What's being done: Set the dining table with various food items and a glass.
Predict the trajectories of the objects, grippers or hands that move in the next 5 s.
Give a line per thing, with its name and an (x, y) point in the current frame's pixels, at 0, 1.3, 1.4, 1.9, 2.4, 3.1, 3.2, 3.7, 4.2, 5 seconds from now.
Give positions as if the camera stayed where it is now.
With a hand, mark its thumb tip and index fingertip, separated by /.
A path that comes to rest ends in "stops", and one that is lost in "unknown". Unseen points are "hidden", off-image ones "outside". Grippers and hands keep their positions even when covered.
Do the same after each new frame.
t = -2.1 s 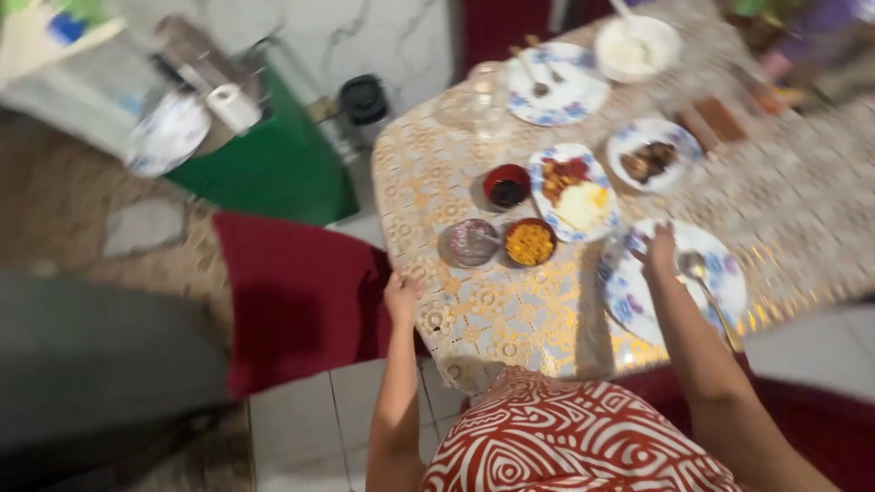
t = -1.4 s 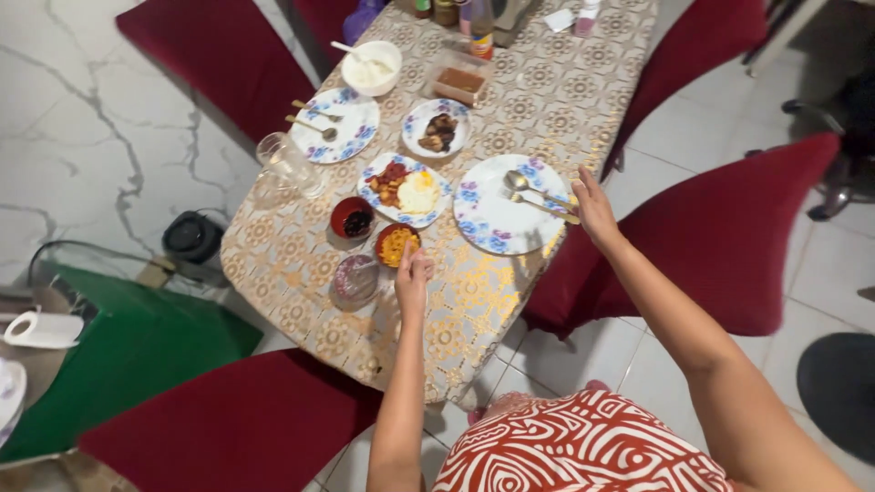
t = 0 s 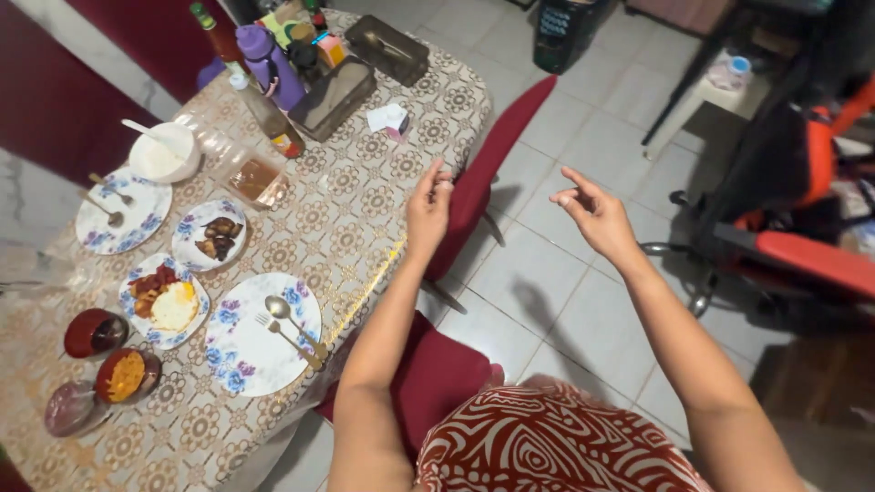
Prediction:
Nescafe coffee jar with gold lid: (301, 37) (301, 37) (301, 37) (301, 37) (300, 51) outside outside (451, 51) (526, 161) (334, 460)
left hand: (443, 184)/(436, 159) (507, 67)/(480, 55) (493, 65)/(463, 55) (436, 44)/(404, 44) (428, 65)/(403, 67) (443, 62)/(417, 61) (450, 63)/(422, 62) (487, 102)/(433, 140) (513, 197)/(501, 225) (381, 420)/(325, 463)
right hand: (557, 200)/(562, 170) (459, 0)/outside (420, 11)/(401, 0) (315, 25)/(295, 14) (303, 64)/(274, 47) (275, 1)/outside outside (428, 52)/(359, 33) (539, 185)/(453, 188) (313, 410)/outside

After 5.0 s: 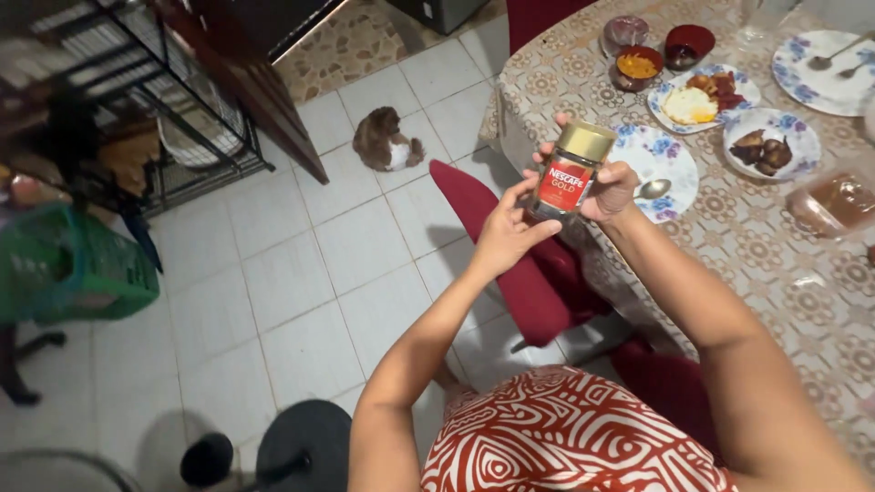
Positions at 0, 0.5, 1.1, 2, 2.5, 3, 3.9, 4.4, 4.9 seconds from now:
Nescafe coffee jar with gold lid: (571, 171) (503, 107) (515, 23) outside outside outside outside outside hidden
left hand: (557, 225)/(543, 178) (489, 147)/(488, 107) (494, 55)/(505, 23) outside outside outside outside outside outside
right hand: (605, 170)/(561, 116) (527, 88)/(520, 68) (521, 28)/(538, 22) outside outside outside outside outside outside

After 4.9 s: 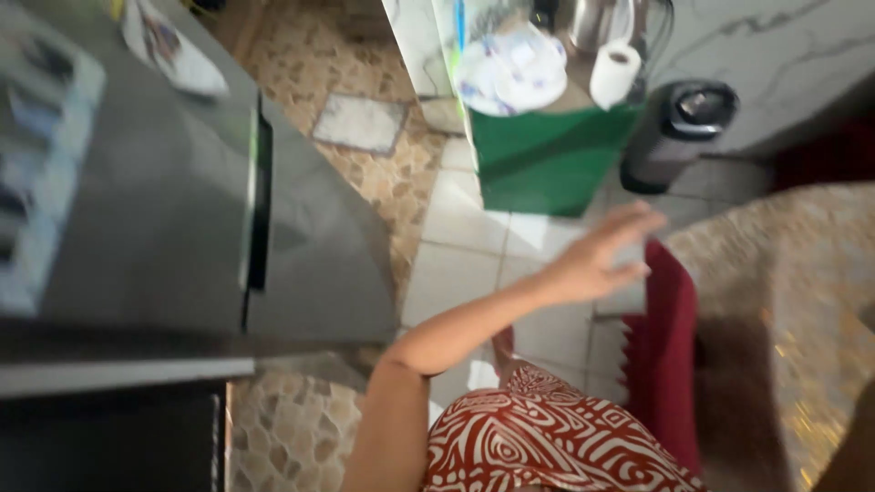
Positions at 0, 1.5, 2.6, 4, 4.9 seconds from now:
left hand: (634, 270)/(644, 222) outside outside outside outside
right hand: outside/(821, 101) outside outside outside outside

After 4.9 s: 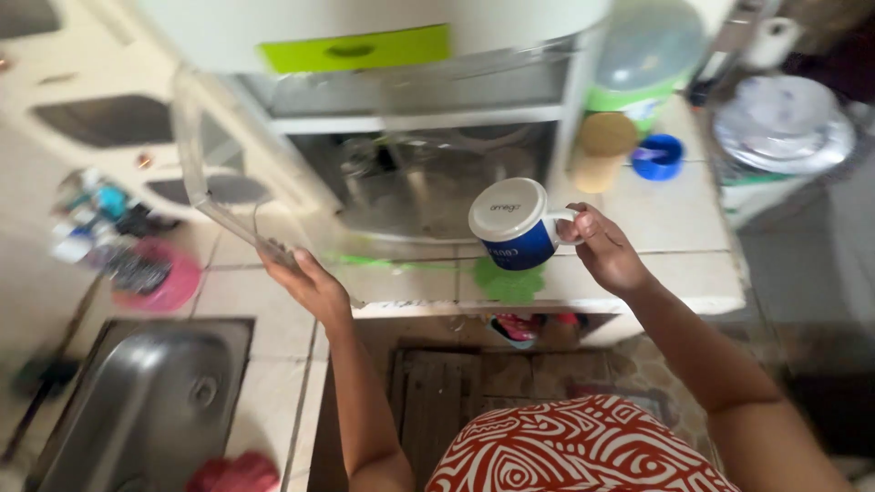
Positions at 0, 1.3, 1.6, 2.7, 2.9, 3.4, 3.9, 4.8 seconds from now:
blue and white mug: (515, 224) outside outside outside outside outside outside outside
left hand: (299, 252)/(259, 245) outside outside outside outside outside outside outside
right hand: (586, 217)/(570, 237) outside outside outside outside outside outside outside

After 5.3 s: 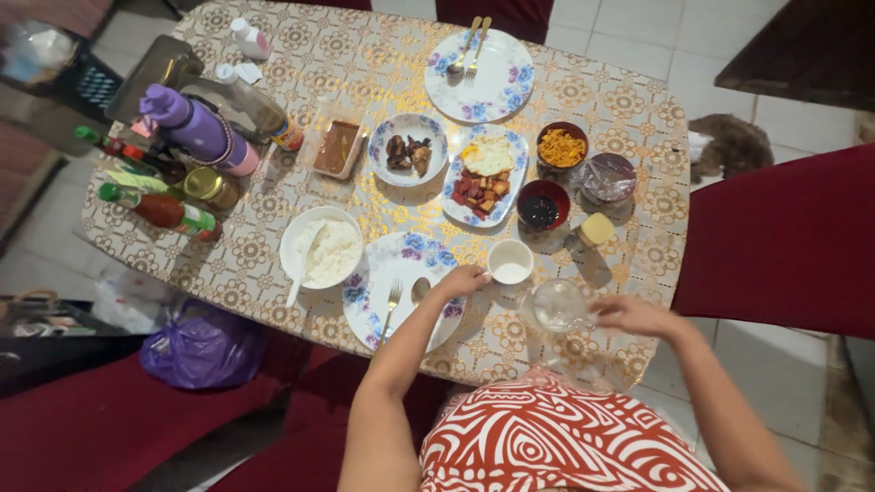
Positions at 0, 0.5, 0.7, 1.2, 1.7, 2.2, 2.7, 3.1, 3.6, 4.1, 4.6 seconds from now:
clear sauce bottle with white cap: (262, 112) (262, 112) (262, 112) (262, 112) (262, 112) (262, 112) (274, 111) (246, 153) (180, 243) (131, 221) (121, 213)
left hand: (495, 279)/(491, 282) (424, 288)/(422, 266) (371, 292)/(369, 271) (327, 276)/(326, 257) (306, 260)/(301, 243) (277, 134)/(243, 127) (277, 87)/(242, 78) (241, 136)/(224, 134) (170, 223)/(151, 225) (125, 206)/(98, 208) (127, 200)/(95, 199)
right hand: (592, 319)/(588, 310) (570, 240)/(569, 221) (561, 228)/(559, 208) (576, 226)/(546, 190) (552, 216)/(541, 189) (550, 207)/(543, 181) (555, 212)/(555, 186) (476, 179)/(465, 157) (438, 183)/(431, 160) (457, 191)/(450, 168) (479, 200)/(473, 172)

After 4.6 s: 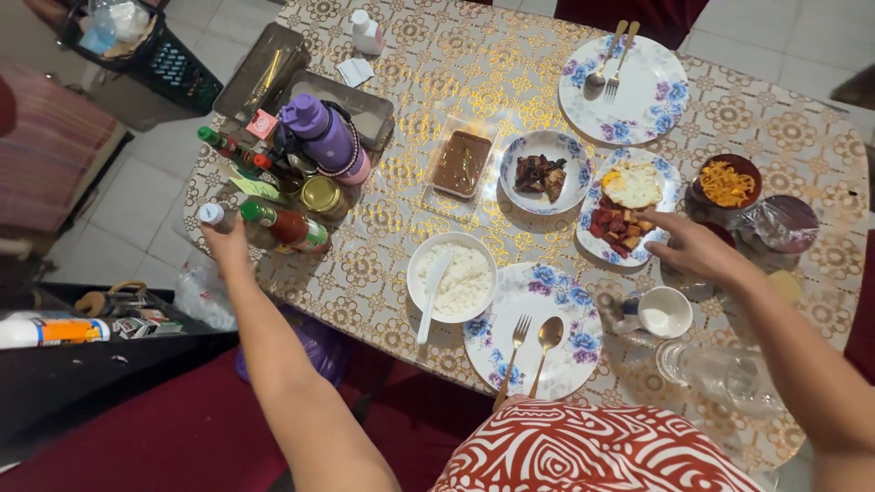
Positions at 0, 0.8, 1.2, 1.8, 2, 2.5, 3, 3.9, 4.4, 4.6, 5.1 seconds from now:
blue and white mug: (662, 313) (662, 313) (662, 313) (662, 313) (662, 313) (662, 313) (662, 313) (662, 313) (644, 316) (647, 318) (661, 318)
white bowl of rice: (453, 277) (445, 271) (460, 262) (482, 249) (481, 254) (478, 237) stops
left hand: (238, 211)/(206, 208) (405, 285)/(411, 274) (417, 273)/(418, 260) (447, 251)/(444, 240) (460, 246)/(446, 229) (537, 257)/(515, 225) (556, 301)/(534, 269) (518, 310)/(501, 277) (610, 329)/(602, 311) (620, 325)/(611, 315) (634, 336)/(626, 333)
right hand: (646, 249)/(638, 214) (755, 313)/(751, 271) (781, 350)/(780, 314) (778, 363)/(772, 333) (754, 333)/(760, 300) (741, 302)/(764, 270) (745, 346)/(742, 317) (738, 398)/(716, 390) (722, 415)/(698, 409) (725, 417)/(696, 411) (782, 348)/(793, 320)

